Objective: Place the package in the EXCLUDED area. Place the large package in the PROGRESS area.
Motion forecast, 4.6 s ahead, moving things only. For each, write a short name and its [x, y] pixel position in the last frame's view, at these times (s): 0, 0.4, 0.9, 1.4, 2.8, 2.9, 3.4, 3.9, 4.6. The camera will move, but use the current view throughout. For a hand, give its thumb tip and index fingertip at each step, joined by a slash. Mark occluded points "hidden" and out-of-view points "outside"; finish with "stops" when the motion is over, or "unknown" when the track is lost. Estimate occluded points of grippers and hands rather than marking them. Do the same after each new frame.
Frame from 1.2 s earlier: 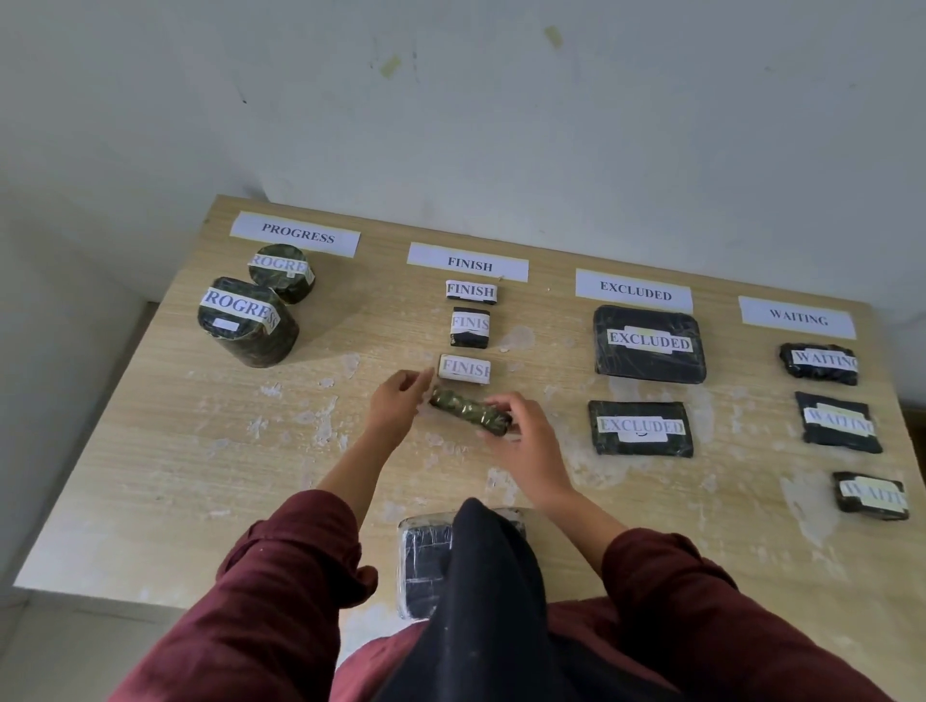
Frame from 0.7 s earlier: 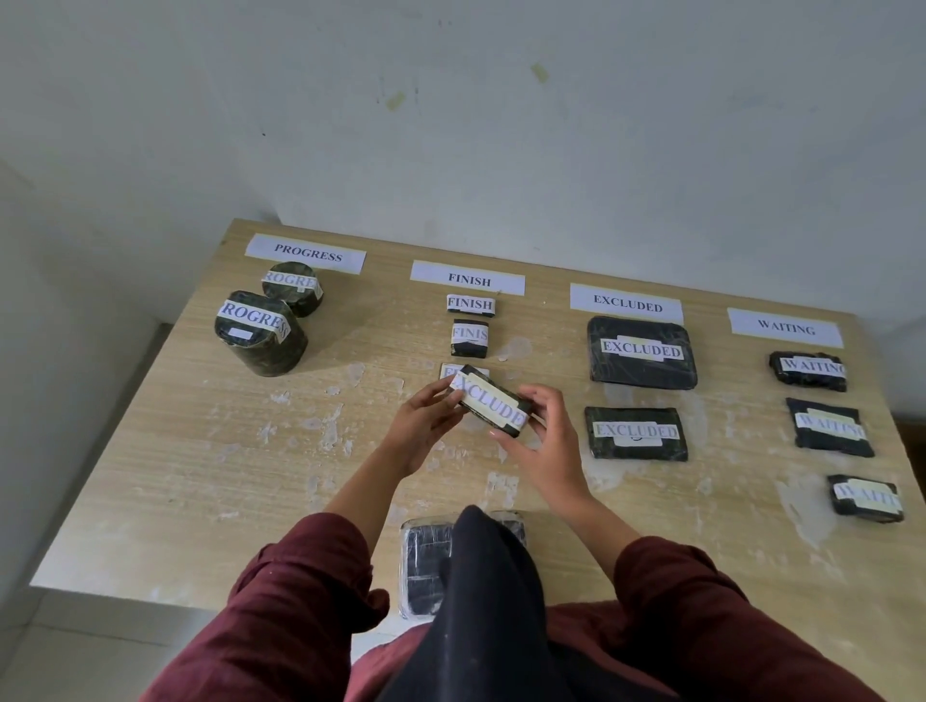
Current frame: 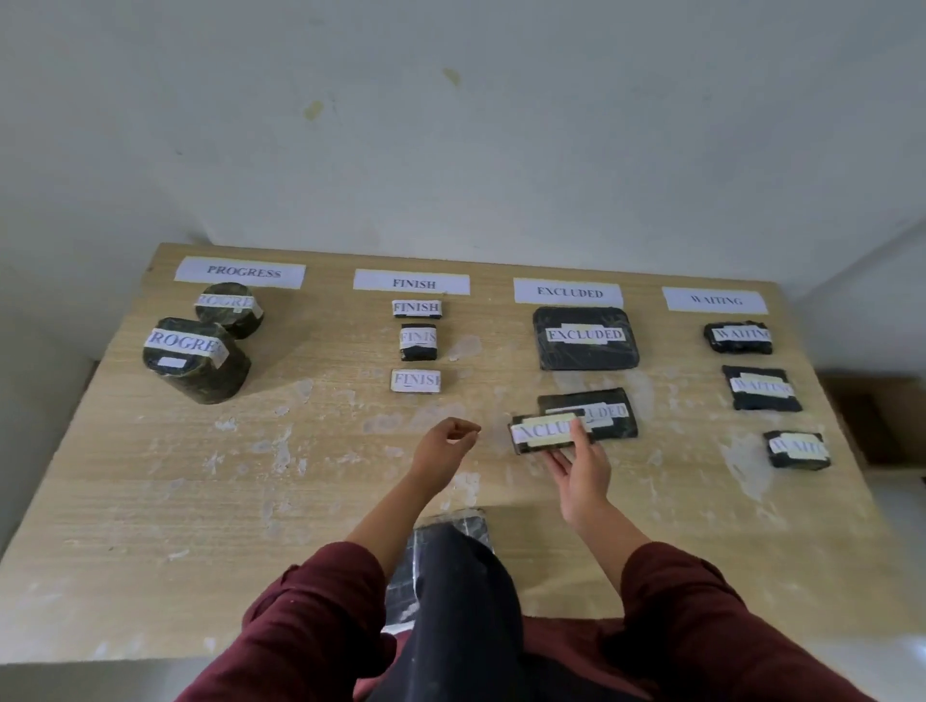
small black wrapped package labeled EXCLUDED: [547, 430] [620, 488] [617, 482] stops
large flat black package labeled PROGRESS: [431, 557] [431, 557] [431, 557] [431, 557] [403, 442] [396, 441] [240, 452] [203, 449] [190, 447]
left hand: [475, 431]/[477, 431] [555, 453]/[558, 408] [561, 432]/[571, 404] [456, 436]/[456, 414] [312, 445]/[327, 434] [309, 451]/[316, 436] [186, 483]/[163, 493] [228, 461]/[119, 466] [235, 449]/[135, 447]
right hand: [570, 422]/[567, 429] [644, 483]/[636, 495] [615, 483]/[657, 471] [562, 492]/[585, 465] [460, 418]/[425, 471] [432, 429]/[415, 462] [294, 480]/[315, 477] [330, 505]/[327, 493] [346, 500]/[328, 467]

